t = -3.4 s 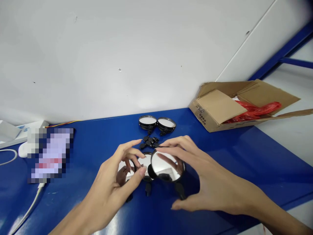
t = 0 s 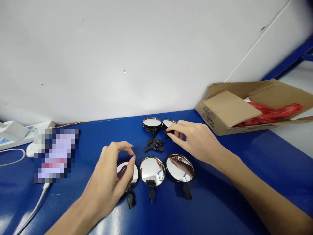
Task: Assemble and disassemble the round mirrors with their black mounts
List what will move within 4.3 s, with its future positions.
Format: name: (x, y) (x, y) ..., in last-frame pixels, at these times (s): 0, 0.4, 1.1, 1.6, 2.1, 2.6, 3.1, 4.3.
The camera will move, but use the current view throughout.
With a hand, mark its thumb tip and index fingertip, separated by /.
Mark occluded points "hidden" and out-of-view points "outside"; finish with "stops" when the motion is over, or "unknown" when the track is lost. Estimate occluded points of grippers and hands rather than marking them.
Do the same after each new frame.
round black-rimmed mirror: (170, 124) (171, 119) (133, 176) (124, 163) (125, 164) (126, 167) (129, 171) (139, 153)
small black plastic mount: hidden hidden hidden (158, 144) (159, 148) (153, 159) (151, 166) (151, 172)
left hand: (131, 158)/(131, 151) (130, 157)/(129, 146) (140, 178)/(150, 151) (137, 160)/(133, 145) (138, 161)/(135, 146) (135, 161)/(136, 148) (134, 163)/(137, 154) (137, 153)/(129, 136)
right hand: (171, 133)/(168, 133) (177, 127)/(173, 128) (158, 178)/(147, 188) (163, 146)/(162, 147) (161, 150)/(160, 149) (153, 170)/(156, 158) (147, 176)/(152, 164) (154, 179)/(149, 160)

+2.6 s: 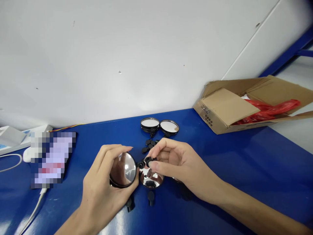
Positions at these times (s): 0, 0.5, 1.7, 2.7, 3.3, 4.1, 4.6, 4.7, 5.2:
round black-rimmed mirror: (123, 170) (125, 174) (135, 155) (182, 170) (177, 168) stops
round black-rimmed mirror: (169, 127) (169, 127) (169, 127) (169, 127) (169, 127) (136, 154) (128, 150) (125, 154) (120, 160)
small black plastic mount: (150, 161) (147, 168) (148, 175) (186, 191) stops
left hand: (132, 164)/(132, 150) (131, 165)/(134, 156) (133, 155)/(126, 138) (133, 158)/(127, 147) (132, 160)/(125, 146) (124, 150)/(131, 136) (135, 160)/(124, 130) (138, 162)/(125, 131) (138, 166)/(126, 139)
right hand: (149, 172)/(153, 159) (143, 179)/(149, 166) (151, 181)/(146, 162) (187, 193)/(176, 156) (172, 137)/(166, 134) (161, 168)/(146, 172) (161, 142)/(159, 140) (160, 145)/(157, 142) (158, 144)/(150, 141)

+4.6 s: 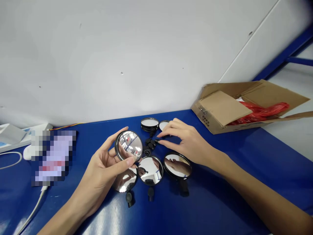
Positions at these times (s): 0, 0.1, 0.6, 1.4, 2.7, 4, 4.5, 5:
round black-rimmed mirror: (130, 147) (127, 151) (122, 157) (127, 171) (136, 153) (152, 173) stops
small black plastic mount: hidden hidden (159, 138) (149, 161) (155, 161) (160, 200) (159, 199) (158, 197)
left hand: (137, 157)/(125, 129) (140, 158)/(127, 130) (140, 162)/(127, 137) (139, 171)/(128, 151) (144, 164)/(134, 134) (151, 192)/(153, 156) (148, 189)/(150, 154) (149, 191)/(151, 158)
right hand: (161, 140)/(159, 138) (160, 143)/(157, 141) (159, 142)/(150, 139) (149, 175)/(145, 160) (151, 164)/(150, 161) (159, 209)/(160, 199) (159, 212)/(161, 200) (158, 209)/(164, 200)

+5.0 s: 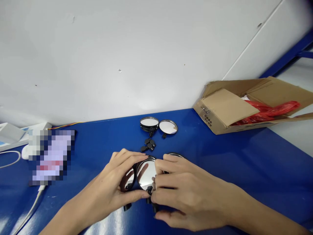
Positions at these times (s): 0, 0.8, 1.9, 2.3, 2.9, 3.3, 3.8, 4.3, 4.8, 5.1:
round black-rimmed mirror: (168, 127) (168, 127) (133, 159) (120, 153) (119, 153) (120, 160) (119, 162) (122, 164) (128, 163) (140, 153)
small black plastic mount: hidden hidden hidden hidden hidden (158, 144) (150, 162) (146, 163) (152, 166) (159, 167)
left hand: (147, 194)/(149, 160) (143, 190)/(147, 160) (123, 158)/(134, 139) (129, 147)/(124, 134) (136, 166)/(124, 135) (140, 167)/(124, 141) (139, 165)/(123, 143) (141, 168)/(126, 145) (147, 172)/(130, 143) (143, 168)/(134, 139)
right hand: (155, 213)/(161, 204) (168, 137)/(163, 138) (162, 177)/(145, 175) (161, 143)/(152, 140) (161, 146)/(160, 141) (159, 148)/(156, 145) (154, 166)/(146, 158) (152, 166)/(144, 159) (152, 167)/(149, 163) (158, 165)/(160, 168)

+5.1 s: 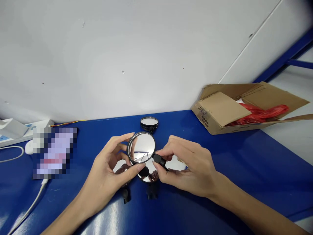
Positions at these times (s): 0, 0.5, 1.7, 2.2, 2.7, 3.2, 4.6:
round black-rimmed mirror: (141, 148) (143, 148) (120, 171) stops
round black-rimmed mirror: (149, 121) (149, 121) (149, 121) (149, 121) (148, 121) (139, 129) (117, 148)
small black plastic mount: (159, 160) (155, 167) (124, 194) stops
left hand: (144, 162)/(135, 136) (142, 160)/(142, 144) (118, 188)/(130, 150) (117, 190)/(130, 153) (121, 182)/(128, 149) (126, 146)/(126, 128) (137, 156)/(121, 132)
right hand: (158, 159)/(160, 160) (150, 172)/(151, 164) (173, 153)/(157, 158) (170, 134)/(156, 134) (153, 131)/(147, 127) (154, 144)/(149, 144) (155, 143)/(153, 141)

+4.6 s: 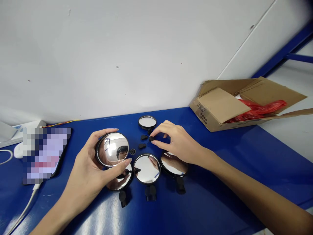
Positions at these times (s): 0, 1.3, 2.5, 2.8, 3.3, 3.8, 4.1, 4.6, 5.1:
round black-rimmed mirror: (112, 149) hidden (117, 173) stops
round black-rimmed mirror: (147, 121) (147, 121) (147, 121) (147, 121) (147, 122) (147, 118) (120, 156) (107, 143) (108, 143)
small black plastic mount: (152, 138) (145, 160) (124, 195) stops
right hand: (153, 142)/(151, 140) (145, 164)/(143, 160) (158, 132)/(153, 130) (159, 130)/(152, 127) (154, 134)/(147, 131) (158, 128)/(156, 128) (147, 160)/(137, 165) (151, 145)/(140, 144) (155, 139)/(146, 140)

